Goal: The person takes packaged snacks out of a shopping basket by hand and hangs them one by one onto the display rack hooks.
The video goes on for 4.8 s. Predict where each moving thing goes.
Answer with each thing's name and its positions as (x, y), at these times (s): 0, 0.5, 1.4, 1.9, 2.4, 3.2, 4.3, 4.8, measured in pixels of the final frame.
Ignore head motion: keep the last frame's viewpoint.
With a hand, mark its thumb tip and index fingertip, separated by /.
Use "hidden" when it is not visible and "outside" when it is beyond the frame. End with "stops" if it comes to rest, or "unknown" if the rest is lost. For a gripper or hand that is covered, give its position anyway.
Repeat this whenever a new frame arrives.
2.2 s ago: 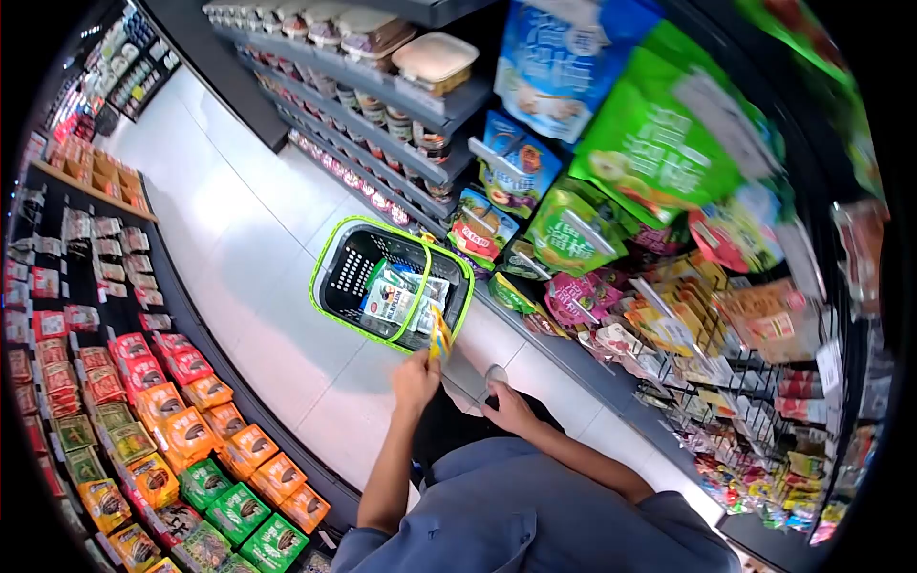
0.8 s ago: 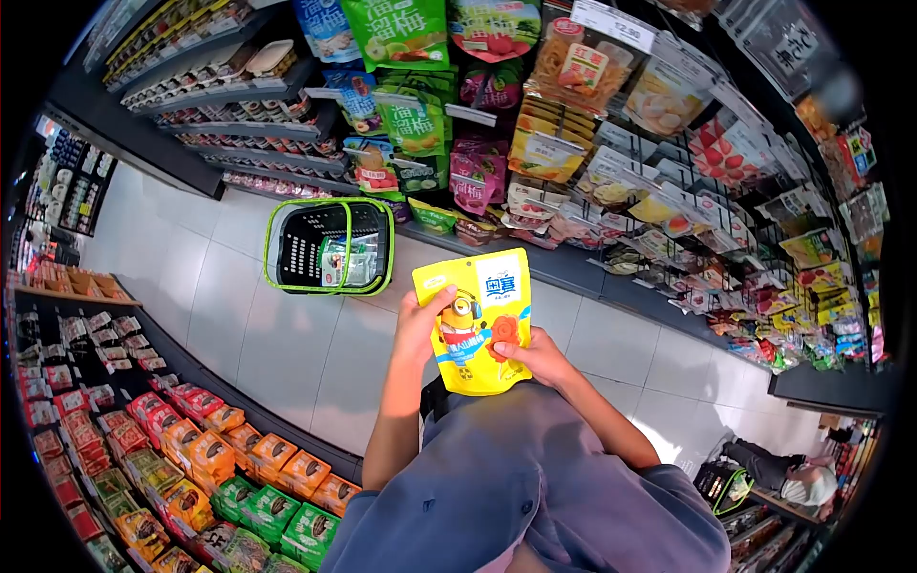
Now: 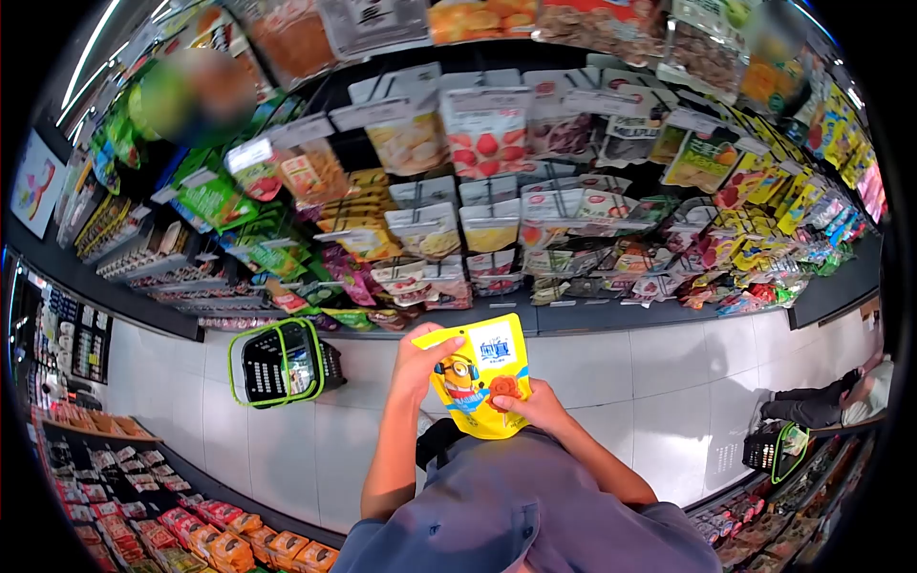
yellow Minion snack pouch: (480, 377) (585, 356) (717, 269) (729, 253) (776, 222) (791, 200) (785, 195) (782, 195)
left hand: (461, 341)/(448, 336) (592, 309)/(577, 313) (720, 222)/(719, 221) (736, 220)/(734, 224) (787, 197)/(780, 198) (797, 179)/(790, 176) (800, 172)/(790, 172) (793, 176)/(784, 173)
right hand: (496, 400)/(497, 389) (600, 377)/(595, 370) (731, 277)/(722, 278) (747, 251)/(738, 251) (796, 212)/(790, 208) (812, 193)/(807, 188) (798, 210)/(801, 201) (794, 212)/(797, 202)

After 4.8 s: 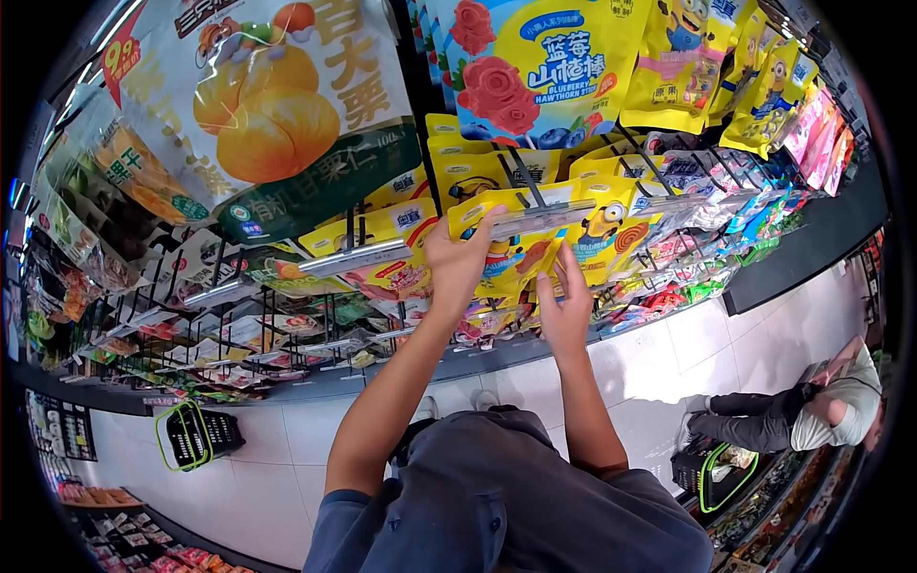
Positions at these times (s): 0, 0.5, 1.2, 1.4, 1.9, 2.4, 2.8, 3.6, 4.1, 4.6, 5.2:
yellow Minion snack pouch: (516, 244) (510, 242) (484, 256) (484, 256) (484, 256) (484, 256) hidden hidden hidden hidden hidden
left hand: (499, 213)/(486, 212) (493, 245)/(467, 231) (376, 440)/(372, 441) (346, 498)/(345, 501) (343, 532)/(348, 536) (306, 528)/(312, 530) (241, 505)/(248, 507) (203, 495)/(208, 497) (198, 500)/(202, 503) (179, 482)/(183, 485) (174, 453)/(174, 453)
right hand: (544, 275)/(564, 246) (545, 286)/(561, 256) (472, 406)/(471, 406) (480, 428)/(479, 433) (374, 443)/(379, 442) (320, 443)/(326, 445) (238, 432)/(242, 434) (218, 444)/(223, 444) (207, 447)/(214, 448) (191, 435)/(195, 435) (203, 437)/(214, 430)

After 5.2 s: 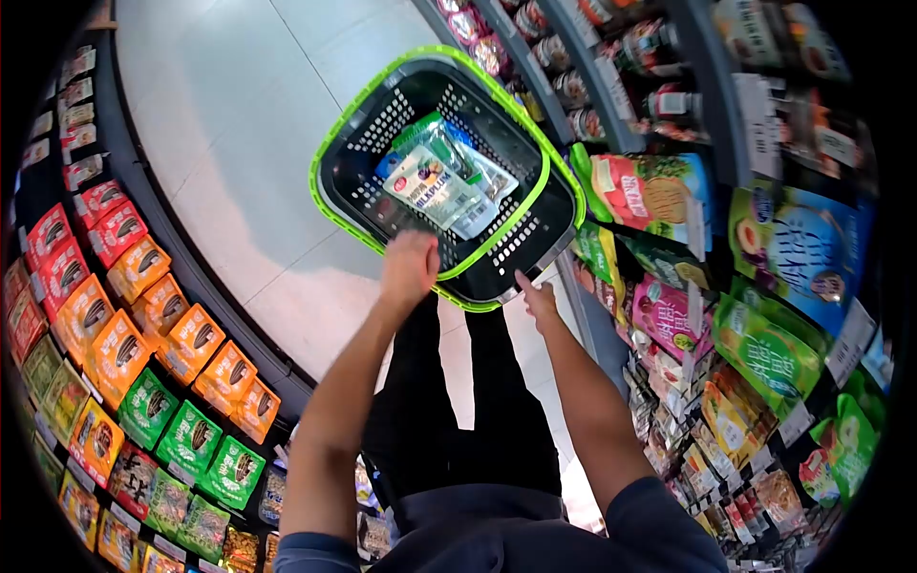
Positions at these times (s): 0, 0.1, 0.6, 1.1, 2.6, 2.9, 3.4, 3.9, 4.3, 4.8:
blue and green plum snack pouch: (430, 155) (430, 155) (430, 155) (430, 155) (441, 187) (434, 186) (416, 229) (458, 542) outside outside
left hand: (434, 249)/(432, 246) (430, 222)/(428, 218) (427, 230)/(417, 221) (428, 212)/(416, 188) (421, 204)/(423, 207) (426, 213)/(421, 222) (412, 266)/(406, 273) (398, 463)/(403, 457) outside/(434, 560) outside
right hand: (517, 275)/(538, 285) (514, 266)/(525, 272) (505, 311)/(521, 308) (506, 316)/(518, 316) (506, 318)/(518, 314) (506, 312)/(518, 310) (484, 329)/(498, 324) (536, 419)/(504, 407) (600, 533)/(591, 504) outside/(642, 561)

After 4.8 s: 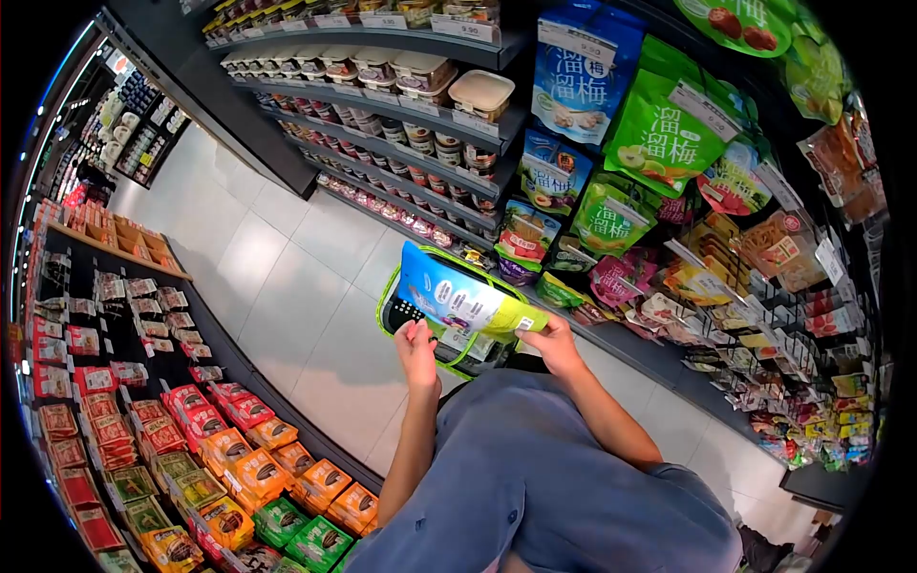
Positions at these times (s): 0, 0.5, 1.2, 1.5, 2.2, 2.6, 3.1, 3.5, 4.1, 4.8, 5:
blue and green plum snack pouch: (461, 304) (475, 301) (501, 314) (489, 322) (483, 296) (517, 250) (530, 213) (540, 200) (540, 194) (547, 187) (547, 187)
left hand: (414, 322)/(418, 318) (451, 291)/(464, 282) (480, 294)/(483, 284) (466, 301)/(469, 290) (460, 267)/(454, 259) (517, 212)/(500, 211) (538, 181)/(514, 187) (539, 175)/(525, 172) (539, 164)/(527, 166) (527, 193)/(507, 184) (461, 303)/(452, 313)
right hand: (519, 336)/(516, 312) (534, 373)/(520, 343) (530, 313)/(535, 293) (519, 316)/(523, 297) (518, 277)/(514, 274) (554, 233)/(546, 237) (561, 200)/(556, 208) (570, 190)/(568, 199) (574, 182)/(570, 194) (555, 222)/(564, 220) (552, 291)/(556, 289)

